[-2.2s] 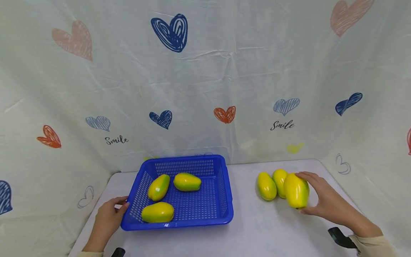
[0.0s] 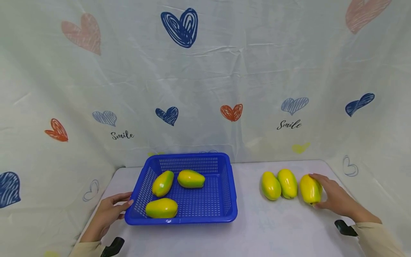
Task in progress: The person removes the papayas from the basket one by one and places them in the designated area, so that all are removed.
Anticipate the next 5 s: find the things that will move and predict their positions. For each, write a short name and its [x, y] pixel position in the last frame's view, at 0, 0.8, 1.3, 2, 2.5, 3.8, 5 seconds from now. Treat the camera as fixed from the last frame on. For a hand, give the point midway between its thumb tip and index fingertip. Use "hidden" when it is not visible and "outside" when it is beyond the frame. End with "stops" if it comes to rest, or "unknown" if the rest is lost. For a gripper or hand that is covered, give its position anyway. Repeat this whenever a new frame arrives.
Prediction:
yellow-green papaya: [310, 189] [306, 185] [304, 183] stops
right hand: [312, 193] [308, 189] [307, 186] [309, 187] [309, 186] [275, 179] [226, 179]

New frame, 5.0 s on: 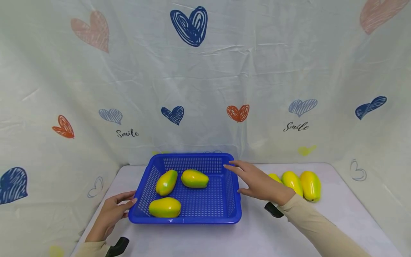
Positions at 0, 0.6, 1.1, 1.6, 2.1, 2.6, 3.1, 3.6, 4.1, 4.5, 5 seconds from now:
yellow-green papaya: [195, 179] [195, 179] [195, 179] [195, 179] [193, 180] [197, 182] [200, 186] [201, 187] [201, 187] stops
right hand: [230, 180] [212, 179] [201, 182] [194, 183] [189, 186] [192, 185] [196, 189] [197, 190] [198, 191] [198, 193] [198, 194]

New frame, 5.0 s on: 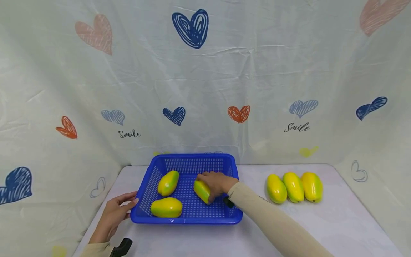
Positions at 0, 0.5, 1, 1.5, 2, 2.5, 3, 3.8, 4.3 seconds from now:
yellow-green papaya: [203, 191] [204, 193] [206, 189] [215, 184] [230, 181] [243, 185] [256, 197] [275, 214] [284, 221]
right hand: [199, 195] [200, 198] [202, 192] [210, 187] [227, 185] [242, 191] [255, 201] [274, 219] [284, 226]

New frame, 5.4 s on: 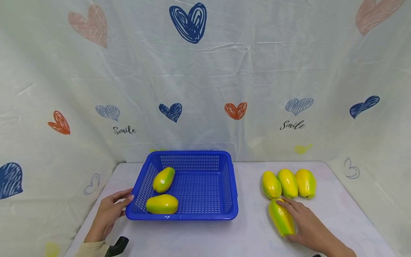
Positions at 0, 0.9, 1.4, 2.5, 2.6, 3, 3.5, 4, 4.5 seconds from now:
yellow-green papaya: [282, 218] [277, 213] [275, 213] [274, 205] stops
right hand: [280, 223] [277, 219] [276, 219] [267, 209] [264, 208] [249, 204] [232, 201] [216, 198] [200, 195]

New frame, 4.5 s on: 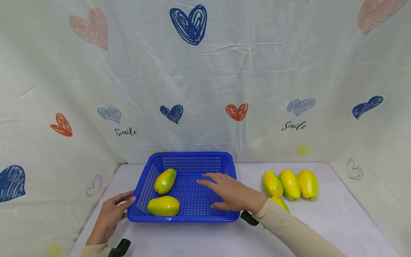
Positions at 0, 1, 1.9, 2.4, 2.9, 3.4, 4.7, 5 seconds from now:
yellow-green papaya: [164, 206] [164, 206] [163, 208] [166, 208] [178, 205] [186, 203] [198, 193] [209, 188]
right hand: [202, 197] [173, 204] [160, 213] [163, 212] [173, 210] [183, 205] [193, 197] [202, 192]

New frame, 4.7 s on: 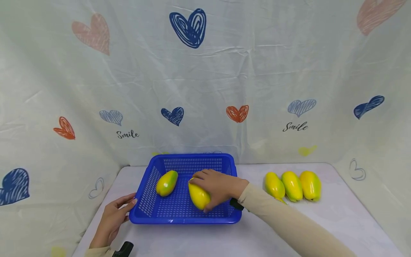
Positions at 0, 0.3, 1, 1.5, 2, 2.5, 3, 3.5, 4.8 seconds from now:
yellow-green papaya: [200, 194] [211, 190] [233, 188] [249, 193] [263, 200] [274, 205] [289, 206] [305, 207] [310, 220]
right hand: [194, 199] [203, 194] [227, 193] [242, 197] [257, 205] [268, 210] [284, 211] [298, 213] [305, 228]

